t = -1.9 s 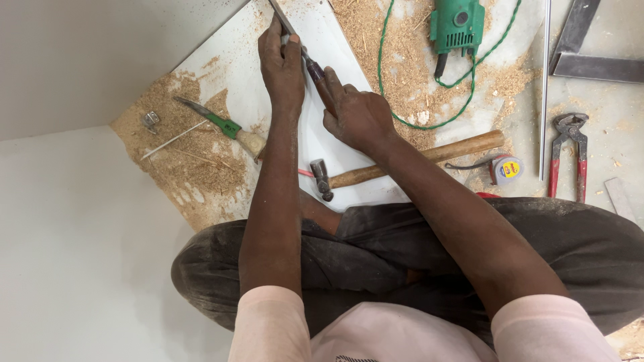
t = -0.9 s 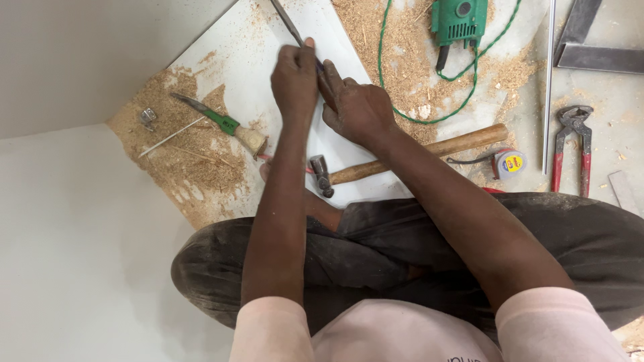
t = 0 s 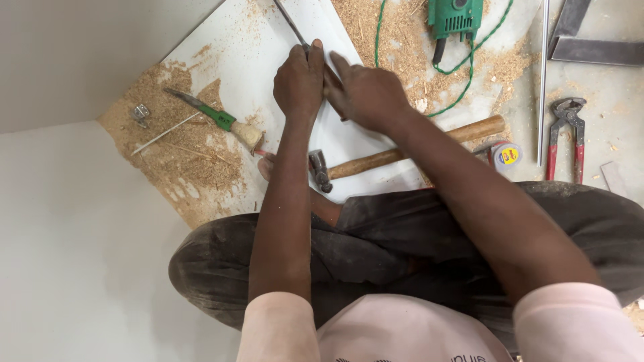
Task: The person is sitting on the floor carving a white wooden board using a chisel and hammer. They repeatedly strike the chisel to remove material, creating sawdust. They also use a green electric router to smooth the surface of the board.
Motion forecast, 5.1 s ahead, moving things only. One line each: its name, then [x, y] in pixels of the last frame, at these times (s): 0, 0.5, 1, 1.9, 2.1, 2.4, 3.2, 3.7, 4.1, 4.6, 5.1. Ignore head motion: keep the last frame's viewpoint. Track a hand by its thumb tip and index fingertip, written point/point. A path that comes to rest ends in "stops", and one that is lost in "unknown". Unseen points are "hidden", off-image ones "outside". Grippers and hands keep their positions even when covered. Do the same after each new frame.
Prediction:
wide chisel with brown wooden handle: [306, 48] [307, 46] [305, 44] [307, 45] [304, 44] [302, 43] [301, 44] [299, 44] [295, 40] stops
ball-peen hammer with wooden handle: [397, 155] [407, 160] [482, 118] [472, 100] [465, 102] [469, 98] [467, 103] [468, 102] [447, 122] [454, 107] [454, 107]
left hand: [317, 43]/[314, 65] [317, 41]/[313, 66] [316, 40]/[312, 63] [318, 41]/[310, 63] [317, 40]/[311, 62] [314, 40]/[310, 61] [312, 40]/[310, 63] [311, 42]/[307, 65] [306, 40]/[306, 55] stops
right hand: [326, 84]/[338, 51] [398, 160]/[399, 143] [455, 136]/[458, 113] [433, 126]/[450, 102] [431, 133]/[448, 112] [430, 133]/[449, 108] [426, 133]/[443, 108] [428, 134]/[442, 107] [378, 130]/[387, 104] [321, 107]/[327, 46] [325, 109]/[326, 45]

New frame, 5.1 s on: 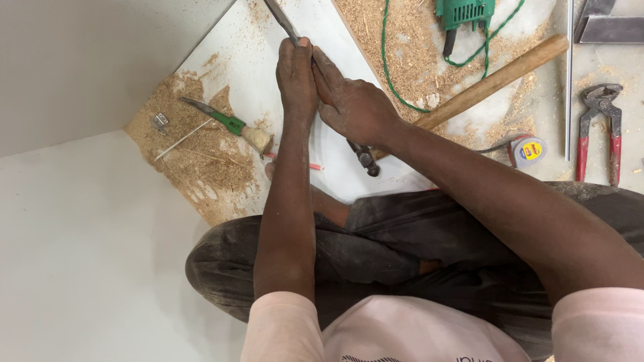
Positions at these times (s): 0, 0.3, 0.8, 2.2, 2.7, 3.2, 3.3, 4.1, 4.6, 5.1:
ball-peen hammer with wooden handle: [461, 103] [461, 103] [461, 103] [479, 97] [472, 107] [477, 106] stops
right hand: [327, 114]/[325, 49] [325, 113]/[323, 46] [321, 114]/[324, 50] [422, 139]/[440, 114] [411, 164]/[429, 135] [417, 157]/[431, 131] [417, 157]/[431, 129] [416, 152]/[432, 121] stops

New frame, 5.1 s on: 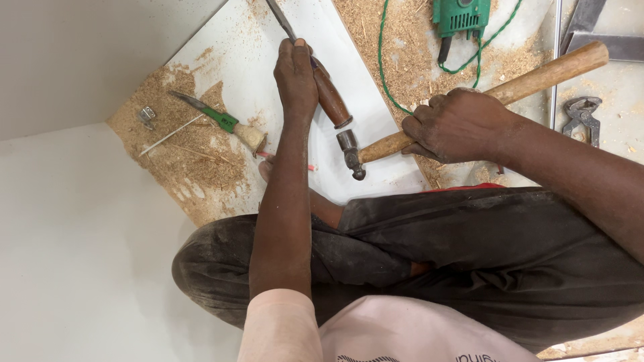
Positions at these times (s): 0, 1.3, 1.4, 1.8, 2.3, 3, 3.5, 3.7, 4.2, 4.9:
ball-peen hammer with wooden handle: [469, 108] [471, 106] [472, 107] [472, 107] [481, 97] [470, 89] [471, 99] stops
right hand: [410, 154]/[426, 123] [408, 152]/[427, 121] [409, 152]/[427, 121] [410, 150]/[425, 122] [423, 141]/[438, 121] [409, 137]/[430, 109] [422, 134]/[428, 118] [422, 131]/[427, 117] [421, 133]/[422, 115] [417, 137]/[421, 114]

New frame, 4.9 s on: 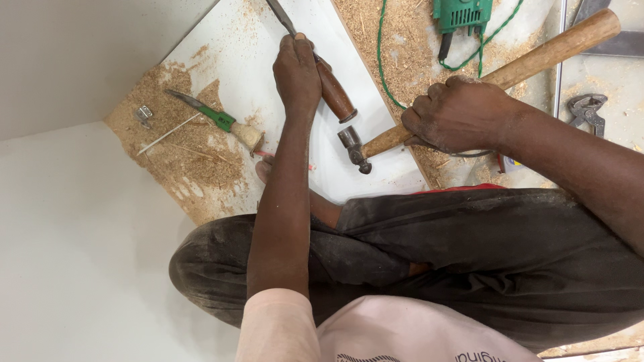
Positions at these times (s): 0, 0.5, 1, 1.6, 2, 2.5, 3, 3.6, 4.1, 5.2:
ball-peen hammer with wooden handle: [476, 95] [477, 94] [480, 94] [482, 94] [484, 95] [485, 95] [473, 81] [472, 95] [480, 95] [483, 93]
left hand: [300, 38]/[311, 49] [301, 37]/[310, 48] [299, 40]/[297, 45] [300, 40]/[294, 42] [297, 44]/[288, 45] [296, 43]/[286, 44] [299, 44]/[294, 50] [301, 37]/[299, 47] [300, 39]/[292, 42] [299, 38]/[288, 40]
right hand: [419, 135]/[423, 111] [421, 129]/[424, 111] [421, 132]/[426, 111] [425, 130]/[429, 111] [426, 133]/[428, 112] [425, 136]/[428, 112] [436, 124]/[433, 108] [410, 138]/[420, 112] [418, 138]/[426, 114] [424, 131]/[428, 113]

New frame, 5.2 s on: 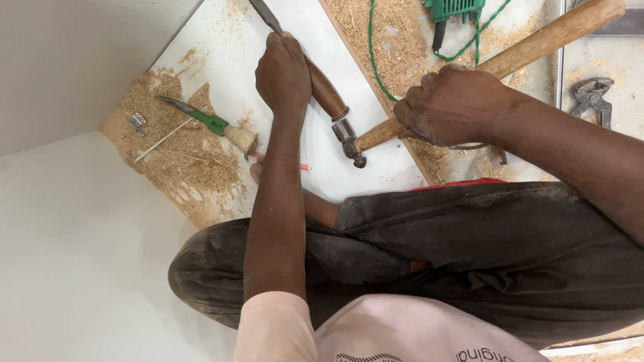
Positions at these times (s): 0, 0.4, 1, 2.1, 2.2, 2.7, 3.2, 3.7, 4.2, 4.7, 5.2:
wide chisel with brown wooden handle: [284, 39] [283, 39] [283, 37] [285, 37] [285, 38] [288, 37] [287, 36] [287, 34] [287, 33] [290, 31] [289, 71]
ball-peen hammer with wooden handle: [475, 82] [475, 83] [475, 82] [474, 76] [470, 83] [470, 69] [466, 64] [470, 64] [465, 62] [478, 66] [435, 124]
left hand: [286, 36]/[276, 38] [286, 35]/[278, 39] [285, 34]/[280, 40] [287, 34]/[284, 44] [286, 32]/[279, 38] [291, 33]/[284, 40] [289, 34]/[286, 42] [290, 31]/[282, 38] [289, 31]/[280, 34] [291, 32]/[294, 45] [286, 77]/[299, 88]
right hand: [416, 125]/[419, 105] [414, 125]/[416, 104] [412, 126]/[419, 104] [420, 123]/[425, 104] [425, 128]/[425, 108] [426, 120]/[420, 99] [418, 108]/[417, 94] [429, 103]/[418, 88] [436, 104]/[416, 89] [425, 112]/[421, 91] [377, 145]/[394, 127]

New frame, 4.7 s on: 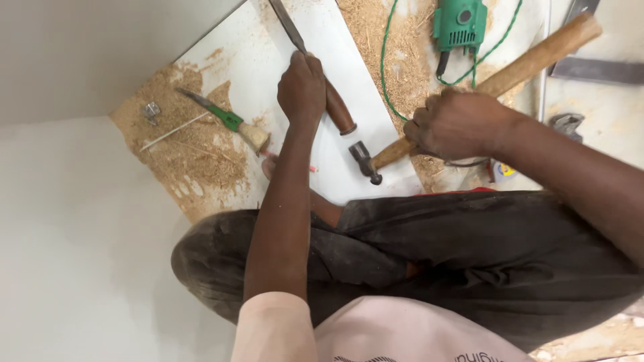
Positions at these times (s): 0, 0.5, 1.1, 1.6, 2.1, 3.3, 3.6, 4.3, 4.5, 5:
wide chisel with brown wooden handle: [306, 56] [304, 89] [311, 91] [318, 93] [370, 68] [241, 146] [229, 152] stops
ball-peen hammer with wooden handle: [470, 104] [430, 149] [387, 150] [366, 152] [366, 152] [366, 152] [368, 141] [405, 136] [406, 131] [409, 132]
green chisel with pale wooden handle: [227, 118] [227, 118] [227, 118] [227, 118] [228, 146] [146, 209] [205, 144] [265, 103] [270, 82] [274, 65]
left hand: [311, 56]/[310, 67] [306, 91]/[313, 103] [310, 86]/[317, 97] [321, 101]/[322, 105] [264, 130]/[234, 128] [166, 192]/[178, 180] [233, 125]/[236, 111] [279, 92]/[267, 73] [297, 65]/[291, 56] [294, 47]/[297, 47]
right hand: [425, 135]/[423, 118] [379, 162]/[396, 147] [358, 141]/[365, 127] [342, 140]/[350, 115] [385, 106]/[402, 86] [259, 151]/[254, 133] [348, 161]/[350, 135] [384, 152]/[389, 138] stops

